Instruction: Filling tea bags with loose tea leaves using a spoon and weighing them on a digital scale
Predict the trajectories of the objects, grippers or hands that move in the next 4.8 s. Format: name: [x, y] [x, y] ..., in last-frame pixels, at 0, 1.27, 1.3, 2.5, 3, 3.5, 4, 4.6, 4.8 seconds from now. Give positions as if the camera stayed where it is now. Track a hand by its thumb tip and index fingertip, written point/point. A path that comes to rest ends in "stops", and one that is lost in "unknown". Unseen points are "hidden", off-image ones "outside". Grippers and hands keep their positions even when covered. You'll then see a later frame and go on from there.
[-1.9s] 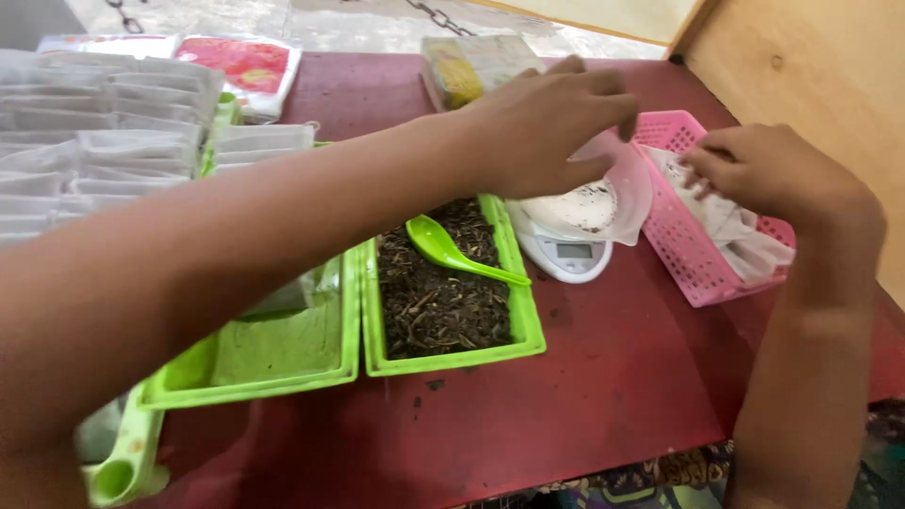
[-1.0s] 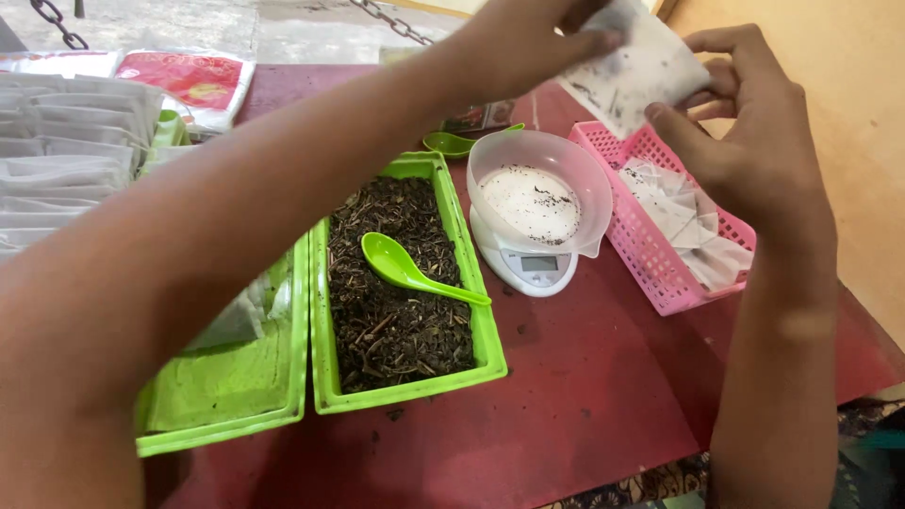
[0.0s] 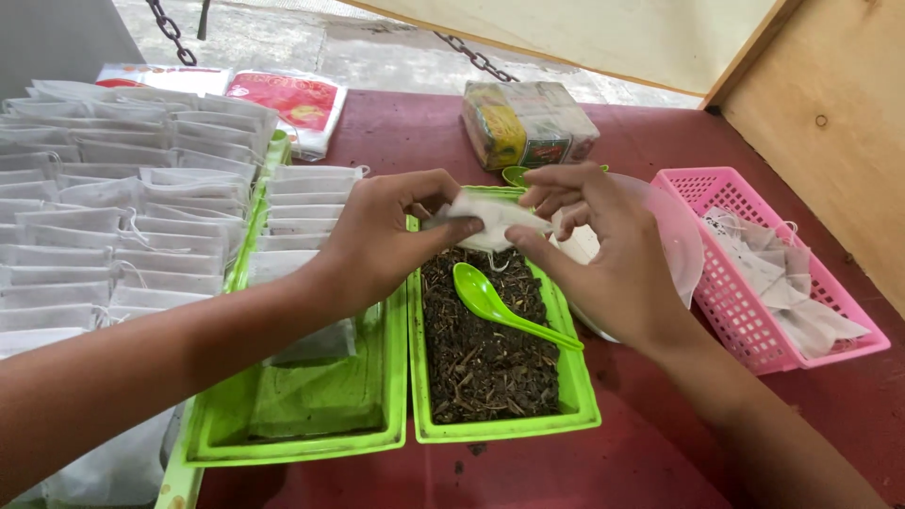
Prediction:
white drawstring tea bag: [491, 222] [473, 223] [476, 225] [480, 234] [452, 189] [465, 224] [495, 262] [489, 256] [487, 242]
left hand: [482, 225]/[454, 230] [465, 231]/[443, 229] [469, 234]/[444, 234] [472, 239]/[451, 235] [440, 186]/[412, 145] [446, 202]/[450, 173] [497, 249]/[490, 224] [477, 227]/[502, 208] [494, 251]/[487, 184]
right hand: [513, 231]/[527, 182] [498, 252]/[507, 235] [500, 248]/[503, 235] [502, 246]/[518, 229] [533, 237]/[561, 219] [510, 266]/[511, 258] [527, 253]/[511, 239] [520, 248]/[523, 237] [525, 245]/[536, 233]

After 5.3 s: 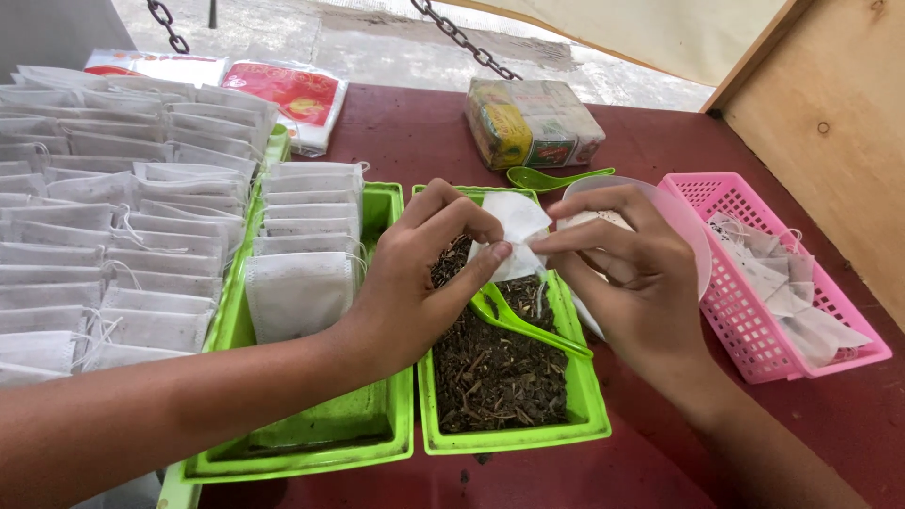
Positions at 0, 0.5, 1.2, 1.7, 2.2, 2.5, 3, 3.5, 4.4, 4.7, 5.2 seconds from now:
white drawstring tea bag: [511, 236] [517, 265] [503, 268] [498, 280] [490, 264] [487, 264] [486, 264] [448, 245] stops
bright green plastic spoon: [513, 321] [513, 321] [513, 321] [513, 321] [509, 321] [529, 315] [523, 306] [510, 252] [512, 255] [501, 233] [494, 250]
left hand: [507, 246]/[497, 247] [521, 325]/[532, 197] [511, 322]/[523, 195] [507, 325]/[521, 242] [479, 306]/[511, 217] [473, 308]/[503, 218] [478, 304]/[500, 217] [470, 254]/[472, 197] [432, 285]/[472, 195] [441, 289]/[473, 197] [481, 280]/[478, 199]
right hand: [543, 249]/[534, 246] [536, 280]/[529, 255] [523, 283]/[522, 261] [514, 293]/[518, 283] [518, 334]/[553, 324] [535, 322]/[545, 315] [532, 315]/[556, 296] [536, 258]/[550, 238] [544, 272]/[553, 252] [536, 255]/[548, 237] [535, 269]/[526, 249]

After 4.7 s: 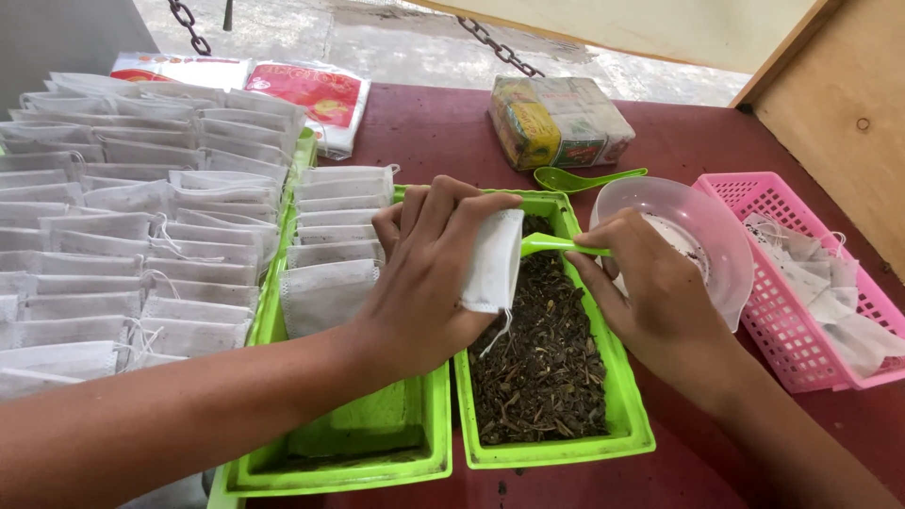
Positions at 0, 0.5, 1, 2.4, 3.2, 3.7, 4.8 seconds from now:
white drawstring tea bag: [491, 262] [489, 260] [490, 270] [502, 285] [525, 288] [511, 271] [500, 270]
bright green plastic spoon: [543, 245] [539, 265] [544, 285] [574, 284] [574, 284] [574, 284] [578, 266]
left hand: [476, 299]/[512, 206] [519, 291]/[517, 208] [502, 303]/[513, 233] [486, 317]/[529, 257] [515, 325]/[557, 246] [506, 303]/[531, 236] [505, 313]/[526, 233]
right hand: [573, 264]/[585, 246] [574, 279]/[565, 259] [572, 281]/[567, 268] [543, 324]/[523, 285] [563, 285]/[541, 298] [570, 290]/[566, 235] [611, 249]/[622, 253]

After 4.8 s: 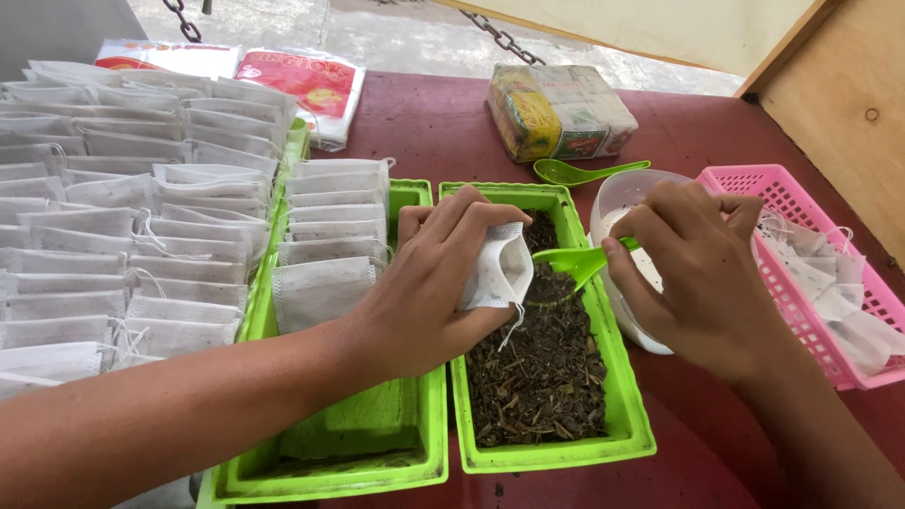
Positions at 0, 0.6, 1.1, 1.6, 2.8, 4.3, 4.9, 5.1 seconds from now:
white drawstring tea bag: [498, 267] [497, 266] [503, 282] [501, 289] [508, 287] [586, 235] [574, 229] [568, 242]
bright green plastic spoon: [580, 263] [584, 274] [584, 264] [550, 287] [535, 296] stops
left hand: [503, 312]/[525, 229] [501, 309]/[526, 228] [515, 323]/[536, 247] [514, 324]/[540, 256] [504, 272]/[591, 234] [540, 288]/[534, 269] [535, 279]/[522, 268] [532, 285]/[511, 269]
right hand: [613, 244]/[625, 248] [619, 253]/[629, 266] [616, 244]/[631, 252] [578, 298]/[595, 302] [543, 318]/[552, 240] [593, 257]/[593, 231] [578, 278]/[590, 235] [559, 296]/[566, 228]

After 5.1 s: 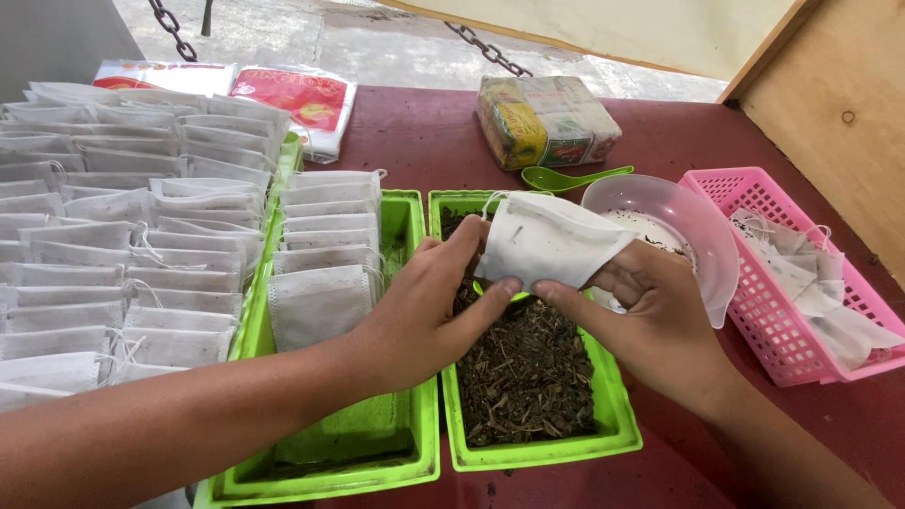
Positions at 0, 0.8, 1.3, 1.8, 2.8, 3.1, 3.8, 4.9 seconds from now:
white drawstring tea bag: [549, 243] [541, 247] [542, 259] [531, 255] [546, 264] [550, 255] [545, 247] [569, 243]
left hand: [515, 286]/[494, 271] [510, 278]/[496, 287] [518, 285]/[491, 288] [505, 272]/[501, 273] [512, 288]/[504, 321] [515, 288]/[496, 297] [522, 293]/[476, 291] [507, 276]/[477, 262]
right hand: [542, 296]/[548, 231] [531, 310]/[529, 242] [544, 285]/[546, 277] [531, 302]/[540, 252] [533, 290]/[546, 294] [539, 290]/[541, 275] [534, 299]/[539, 281] [541, 287]/[549, 280]

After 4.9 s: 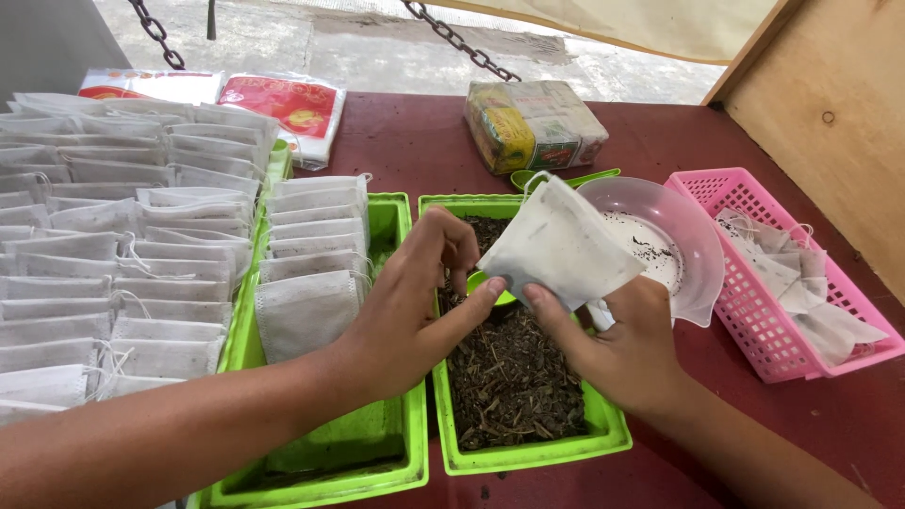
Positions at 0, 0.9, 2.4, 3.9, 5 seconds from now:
white drawstring tea bag: [560, 246] [540, 283] [647, 219] [649, 230] [656, 230]
left hand: [500, 281]/[470, 267] [557, 313]/[553, 308] [625, 189]/[644, 153] [630, 200]/[629, 175] [623, 219]/[636, 179]
right hand: [533, 290]/[541, 283] [589, 295]/[612, 259] [676, 240]/[677, 249] [693, 215]/[676, 229] [711, 206]/[697, 226]

